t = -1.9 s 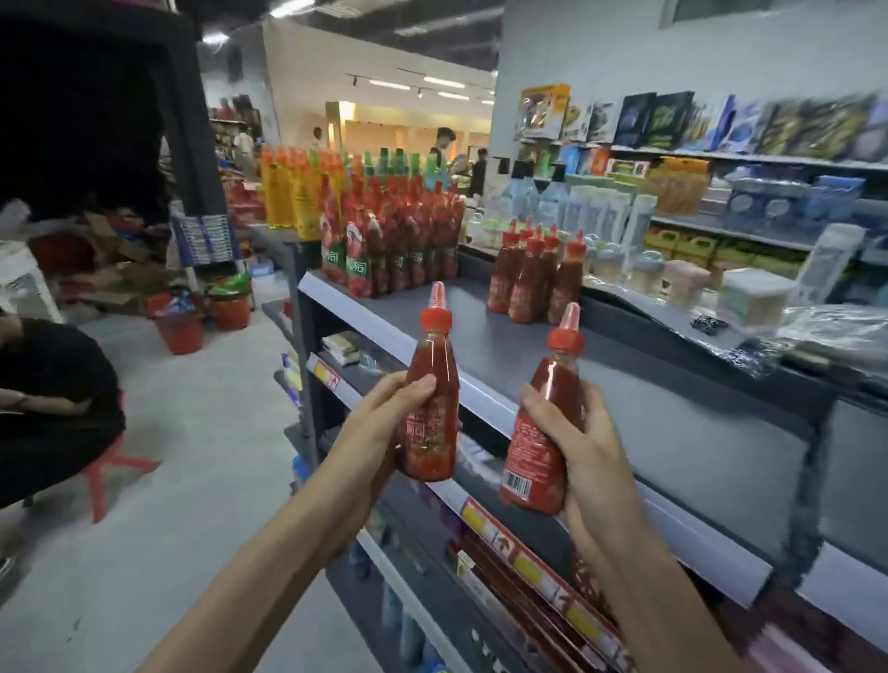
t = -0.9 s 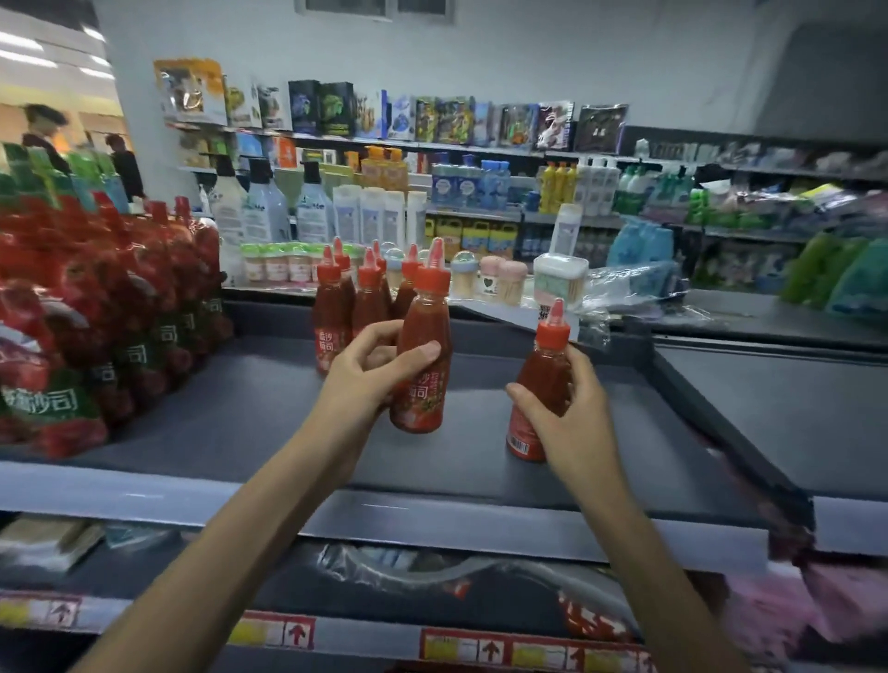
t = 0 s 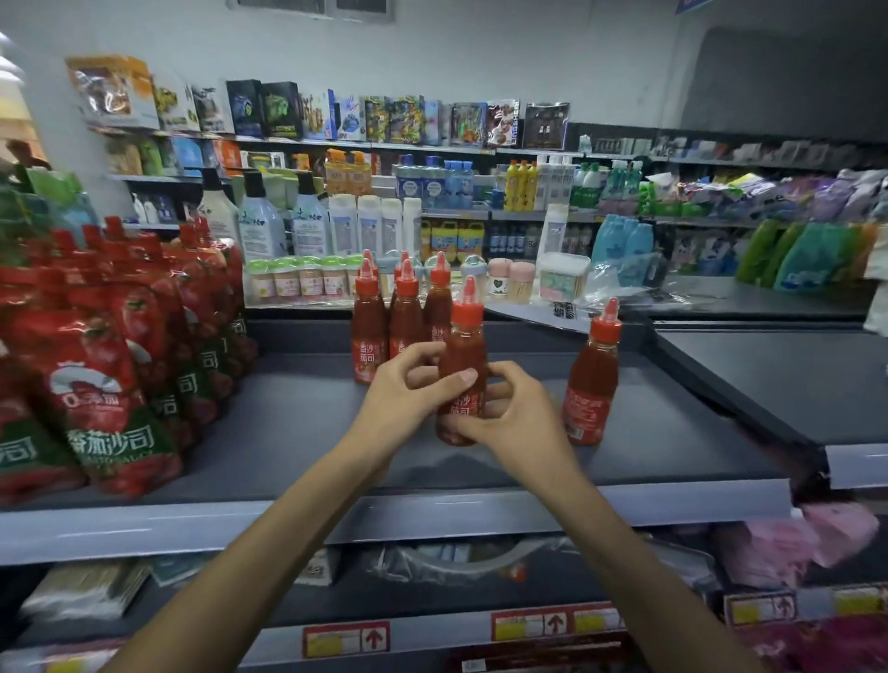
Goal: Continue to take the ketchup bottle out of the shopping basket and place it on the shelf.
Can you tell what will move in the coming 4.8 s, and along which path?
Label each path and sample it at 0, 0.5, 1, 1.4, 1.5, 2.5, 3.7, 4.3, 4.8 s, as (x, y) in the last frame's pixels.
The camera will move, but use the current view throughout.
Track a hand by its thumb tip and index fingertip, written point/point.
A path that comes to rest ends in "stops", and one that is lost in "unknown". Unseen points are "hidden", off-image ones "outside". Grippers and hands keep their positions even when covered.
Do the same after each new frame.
red ketchup squeeze bottle: (462, 375) (452, 336) (443, 333) (442, 331) stops
red ketchup squeeze bottle: (592, 384) (592, 384) (592, 384) (592, 384) (592, 384) (592, 384) (592, 384) (561, 379) (411, 369)
left hand: (470, 376)/(459, 355) (392, 363)/(353, 347) (388, 360)/(361, 361) (385, 357)/(359, 362) (391, 359)/(359, 362) (406, 362)/(356, 359) (560, 409)/(536, 370) (566, 379)/(560, 354) (433, 364)/(423, 349)
right hand: (443, 422)/(469, 379) (439, 374)/(460, 342) (433, 371)/(454, 340) (431, 374)/(454, 355) (430, 374)/(453, 355) (426, 375)/(452, 355) (583, 414)/(603, 392) (557, 440)/(576, 401) (384, 438)/(426, 379)

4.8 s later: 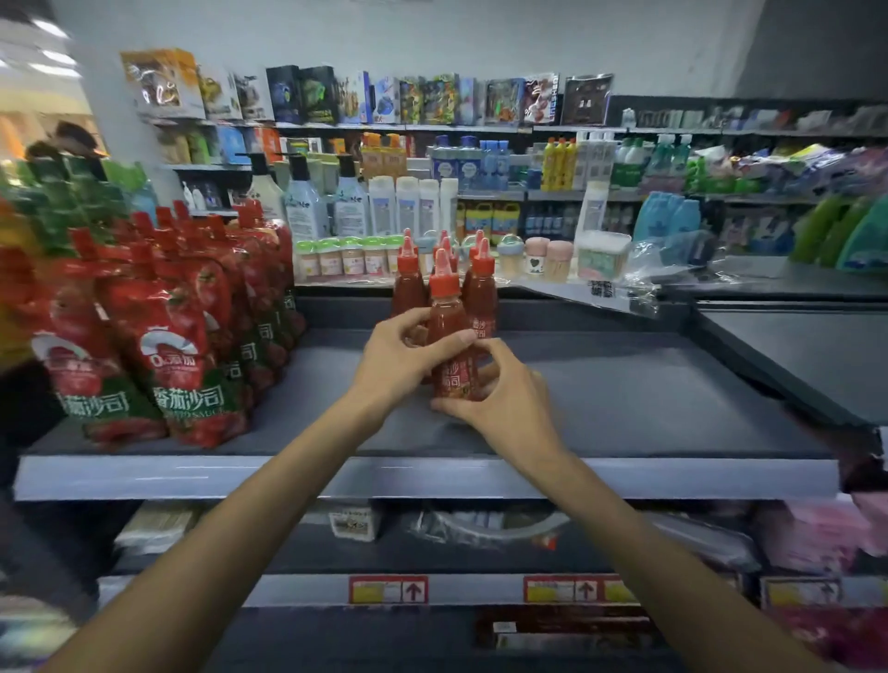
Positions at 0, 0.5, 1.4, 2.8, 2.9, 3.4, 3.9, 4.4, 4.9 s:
red ketchup squeeze bottle: (451, 340) (410, 325) (406, 323) (403, 315) (403, 315) hidden hidden hidden hidden
left hand: (472, 335)/(462, 322) (432, 324)/(402, 306) (418, 371)/(399, 344) (415, 367)/(386, 352) (454, 366)/(443, 356) outside outside outside outside
right hand: (425, 405)/(464, 351) (395, 368)/(418, 336) (417, 377)/(427, 346) (481, 385)/(478, 352) (535, 395)/(535, 363) outside outside outside outside

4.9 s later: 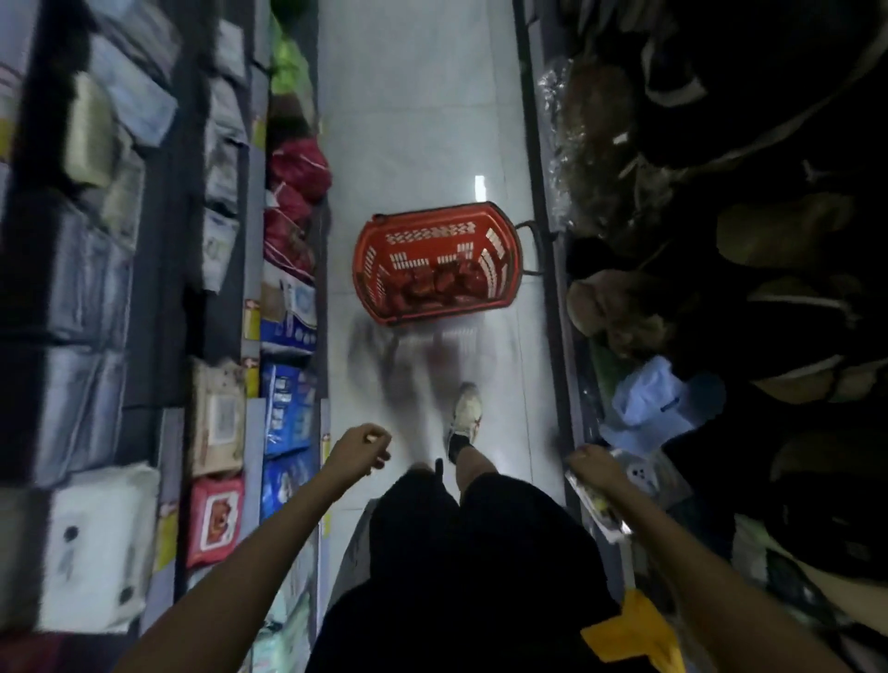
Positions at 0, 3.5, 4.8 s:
red ketchup squeeze bottle: hidden (408, 286) outside
red ketchup squeeze bottle: hidden (450, 289) outside
left hand: (384, 440)/(386, 445) (416, 276)/(406, 282) outside
right hand: (571, 458)/(574, 462) (460, 303)/(455, 287) outside

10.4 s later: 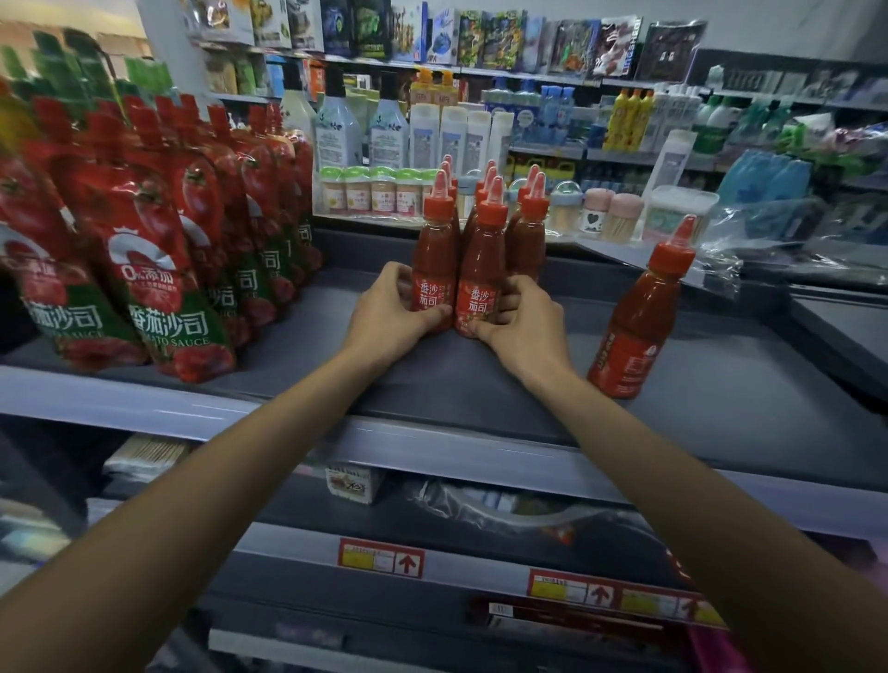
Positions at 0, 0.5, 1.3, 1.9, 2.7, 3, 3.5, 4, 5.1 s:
red ketchup squeeze bottle: (481, 271) (482, 269) (498, 262) stops
red ketchup squeeze bottle: (640, 322) (640, 322) (640, 322) (640, 322) (599, 322) (582, 311) (533, 288) (527, 277) (526, 278)
left hand: (451, 309)/(420, 284) (452, 315)/(416, 294) (444, 326)/(393, 289) (666, 320)/(636, 261) (624, 296)/(620, 276) (585, 290)/(565, 270) (456, 316)/(418, 278) (452, 312)/(420, 293) (451, 318)/(416, 300)
right hand: (463, 325)/(486, 290) (456, 322)/(489, 292) (483, 342)/(496, 314) (659, 380)/(682, 349) (584, 389)/(608, 335) (549, 374)/(577, 329) (507, 339)/(545, 308) (498, 327)/(537, 304) (502, 331)/(533, 307)

